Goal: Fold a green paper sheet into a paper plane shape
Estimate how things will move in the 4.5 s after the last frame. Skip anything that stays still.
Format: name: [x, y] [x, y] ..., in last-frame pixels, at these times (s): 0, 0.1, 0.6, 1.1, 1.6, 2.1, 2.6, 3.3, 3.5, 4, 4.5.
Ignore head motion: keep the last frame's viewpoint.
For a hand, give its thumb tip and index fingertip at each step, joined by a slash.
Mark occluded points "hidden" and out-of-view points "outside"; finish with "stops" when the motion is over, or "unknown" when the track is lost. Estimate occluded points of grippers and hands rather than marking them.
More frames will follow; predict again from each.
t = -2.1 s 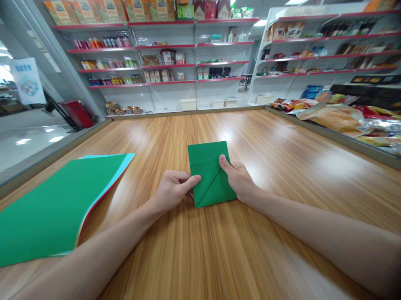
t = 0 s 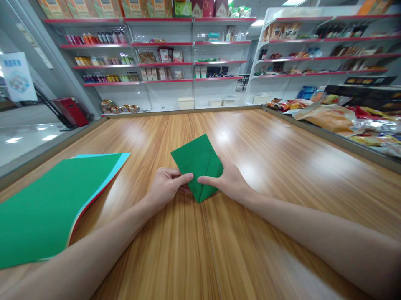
folded green paper: [200, 166] [200, 168] [202, 168] [207, 170] [207, 173] [206, 173] [204, 172] [205, 175] [204, 175] [205, 178] [208, 171]
left hand: [196, 175]/[195, 182] [197, 176]/[196, 183] [197, 176]/[197, 182] [195, 168]/[190, 175] [207, 180]/[201, 169] [208, 179]/[202, 168] [206, 179]/[199, 166] [207, 182]/[200, 169] [207, 182]/[201, 167] [210, 183]/[210, 177] [206, 186]/[197, 199]
right hand: [201, 179]/[206, 162] [201, 179]/[203, 168] [208, 167]/[204, 169] [201, 180]/[198, 165] [207, 179]/[201, 168] [209, 172]/[205, 171] [214, 155]/[202, 162] [214, 153]/[201, 163] [218, 151]/[201, 161] [207, 170]/[199, 167] [210, 162]/[206, 160]

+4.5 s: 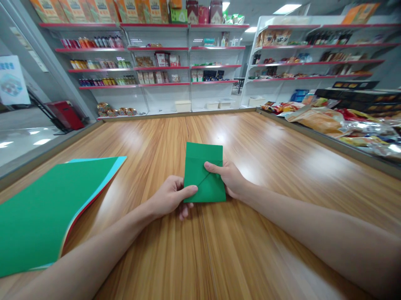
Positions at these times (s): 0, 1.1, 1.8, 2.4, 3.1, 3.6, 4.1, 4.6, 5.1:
folded green paper: [204, 172] [198, 182] [199, 183] [199, 183] [199, 182] [198, 182] [199, 179] stops
left hand: [202, 187]/[193, 200] [200, 189]/[205, 177] [200, 190]/[205, 180] [200, 191]/[206, 182] [202, 189]/[207, 179] [201, 190]/[206, 174] [206, 189]/[210, 175] [205, 187]/[209, 175] [204, 186]/[208, 170]
right hand: [206, 164]/[202, 163] [197, 180]/[193, 175] [210, 161]/[203, 177] [211, 163]/[207, 178] [201, 181]/[194, 173] [211, 160]/[206, 179] [198, 188]/[192, 173] [198, 181]/[195, 177] [198, 176]/[194, 173]

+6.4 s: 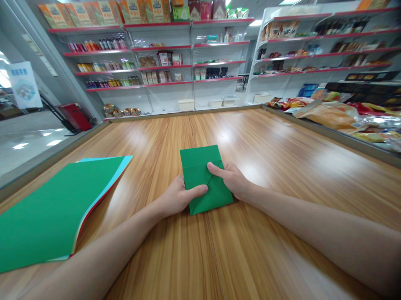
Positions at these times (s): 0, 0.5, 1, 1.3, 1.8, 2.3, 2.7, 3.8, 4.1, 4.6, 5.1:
folded green paper: [205, 178] [204, 180] [204, 182] [209, 172] [215, 165] [215, 164] [206, 173] stops
left hand: [208, 186]/[213, 175] [207, 188]/[211, 179] [208, 188]/[210, 183] [210, 185]/[199, 197] [210, 184]/[202, 196] [201, 176]/[197, 196] [207, 184]/[206, 191] [206, 184]/[211, 184] [208, 183]/[208, 189] [208, 182]/[212, 180] [206, 179]/[210, 172]
right hand: [208, 164]/[201, 172] [210, 166]/[205, 169] [211, 163]/[204, 172] [213, 156]/[207, 160] [218, 151]/[215, 154] [219, 150]/[215, 152] [209, 164]/[205, 167] [210, 171]/[207, 175] [213, 164]/[208, 165] [209, 175]/[201, 168] [212, 162]/[211, 175]

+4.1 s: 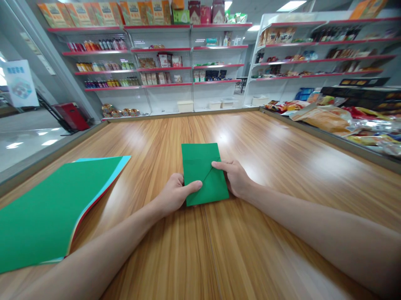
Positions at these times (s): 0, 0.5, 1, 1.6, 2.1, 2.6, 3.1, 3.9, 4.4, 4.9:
folded green paper: [204, 173] [203, 173] [202, 176] [201, 177] [199, 175] [201, 176] [207, 163] [194, 189] [196, 187] [197, 190]
left hand: [206, 184]/[206, 189] [206, 183]/[210, 180] [204, 179]/[208, 173] [204, 181]/[208, 174] [202, 177]/[207, 170] [204, 179]/[208, 172] [203, 179]/[198, 188] [188, 167]/[191, 165] [190, 165]/[194, 162] [181, 157]/[188, 165]
right hand: [211, 164]/[206, 165] [207, 175]/[199, 169] [210, 162]/[209, 175] [211, 162]/[203, 169] [206, 174]/[199, 174] [212, 158]/[208, 170] [210, 158]/[206, 161] [212, 171]/[201, 152] [202, 177]/[200, 178] [201, 178]/[199, 180]

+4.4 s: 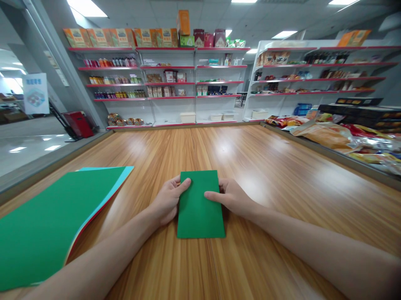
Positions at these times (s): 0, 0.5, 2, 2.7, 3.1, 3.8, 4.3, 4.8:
left hand: [194, 180]/[198, 177] [186, 172]/[192, 180] [194, 181]/[197, 193] [194, 181]/[198, 185] [191, 178]/[191, 181] [181, 175]/[186, 178] [183, 179]/[184, 181] [184, 178]/[183, 178]
right hand: [207, 194]/[204, 194] [206, 195]/[203, 196] [206, 194]/[203, 191] [205, 196]/[205, 198] [204, 198]/[205, 203] stops

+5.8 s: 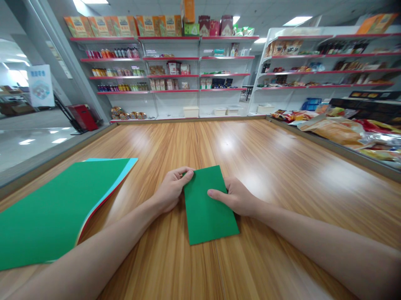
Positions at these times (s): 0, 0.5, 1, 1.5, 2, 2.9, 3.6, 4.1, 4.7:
folded green paper: [209, 204] [209, 195] [204, 203] [203, 208] [203, 208] [203, 210] [204, 209] [212, 197] [212, 202]
left hand: [196, 171]/[195, 177] [193, 171]/[197, 176] [193, 167]/[190, 180] [191, 168]/[188, 178] [192, 171]/[195, 178] [189, 166]/[194, 177] [188, 165]/[195, 175] [199, 188]/[200, 177] [199, 186]/[196, 173]
right hand: [208, 192]/[209, 199] [210, 185]/[210, 189] [212, 190]/[198, 172] [211, 198]/[193, 177] [213, 199]/[192, 180] [217, 201]/[189, 183] [212, 197]/[191, 179] [217, 184]/[205, 170] [216, 186]/[200, 174]

